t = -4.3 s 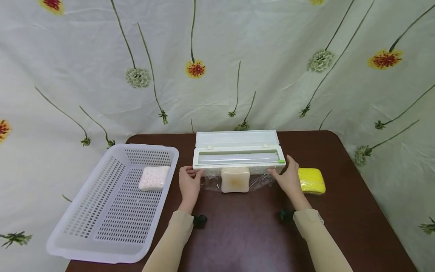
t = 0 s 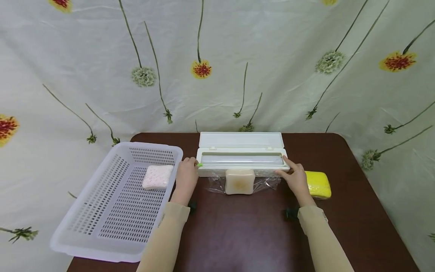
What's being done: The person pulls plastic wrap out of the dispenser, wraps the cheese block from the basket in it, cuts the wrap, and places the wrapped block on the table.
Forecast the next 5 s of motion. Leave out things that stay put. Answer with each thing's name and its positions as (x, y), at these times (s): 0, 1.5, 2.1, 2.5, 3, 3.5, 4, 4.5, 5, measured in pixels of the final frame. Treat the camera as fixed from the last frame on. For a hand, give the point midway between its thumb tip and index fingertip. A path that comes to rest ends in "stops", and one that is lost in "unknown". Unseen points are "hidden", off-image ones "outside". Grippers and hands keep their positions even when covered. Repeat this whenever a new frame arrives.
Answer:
white cheese block in plastic wrap: (240, 182) (240, 182) (239, 182) (240, 182) (239, 182) (242, 192) (243, 205) stops
left hand: (190, 165) (201, 176) (202, 180) (209, 183) (206, 185) (203, 188) (202, 199) (198, 195) (230, 222)
right hand: (271, 163) (267, 179) (265, 180) (258, 181) (260, 184) (263, 189) (266, 206) (266, 211) (256, 225)

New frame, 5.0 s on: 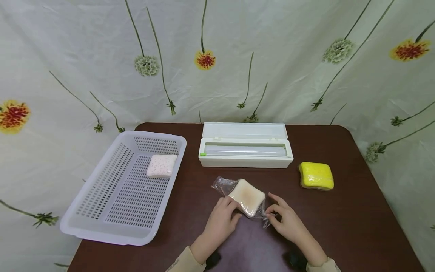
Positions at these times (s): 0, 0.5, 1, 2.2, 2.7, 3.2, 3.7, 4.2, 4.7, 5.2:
left hand: (231, 212) (229, 221) (238, 219) (227, 195) (228, 197) (226, 194) (225, 185) (228, 182) (233, 186) (234, 192)
right hand: (257, 215) (247, 225) (241, 219) (242, 202) (242, 197) (243, 196) (243, 185) (241, 186) (238, 191) (237, 192)

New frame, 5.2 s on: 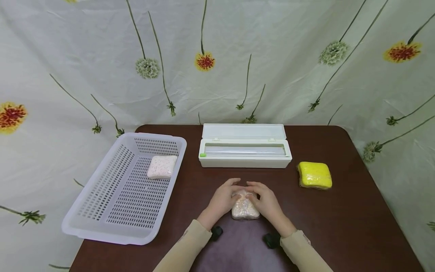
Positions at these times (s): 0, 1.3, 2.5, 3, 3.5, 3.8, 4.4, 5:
white cheese block in plastic wrap: (245, 204) (244, 202) (249, 194) (256, 193) (262, 196) (270, 200) (320, 199) (319, 198)
left hand: (233, 192) (226, 185) (228, 178) (234, 184) (240, 186) (241, 190) (232, 186) (231, 191)
right hand: (237, 192) (240, 198) (254, 195) (264, 185) (260, 194) (266, 197) (315, 198) (318, 199)

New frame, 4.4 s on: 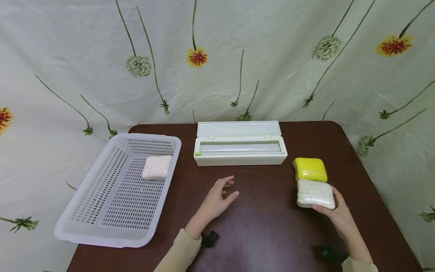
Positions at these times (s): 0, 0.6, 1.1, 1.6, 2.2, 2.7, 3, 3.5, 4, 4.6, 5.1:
clear plastic wrap sheet: hidden hidden hidden hidden hidden hidden (240, 151) (241, 149) (240, 147) (239, 147) (241, 142)
left hand: (227, 185) (227, 189) (223, 187) (215, 173) (209, 159) (203, 154) (201, 153) (201, 151) (201, 147) (199, 143) (198, 136)
right hand: (311, 194) (313, 194) (313, 194) (263, 181) (260, 163) (260, 150) (260, 149) (263, 144) (263, 141) (264, 141) (268, 134)

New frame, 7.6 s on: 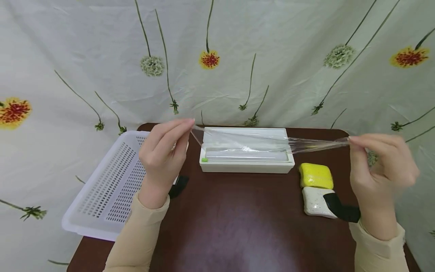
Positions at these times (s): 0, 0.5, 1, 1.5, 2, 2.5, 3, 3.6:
clear plastic wrap sheet: (260, 144) (256, 189) (261, 207) (254, 214) (248, 216) (247, 215) stops
left hand: (185, 124) (194, 203) (217, 254) (213, 266) (198, 265) (199, 264) (199, 258) (200, 253)
right hand: (346, 137) (331, 221) (313, 246) (292, 269) (281, 270) (279, 268) (278, 265) (277, 260)

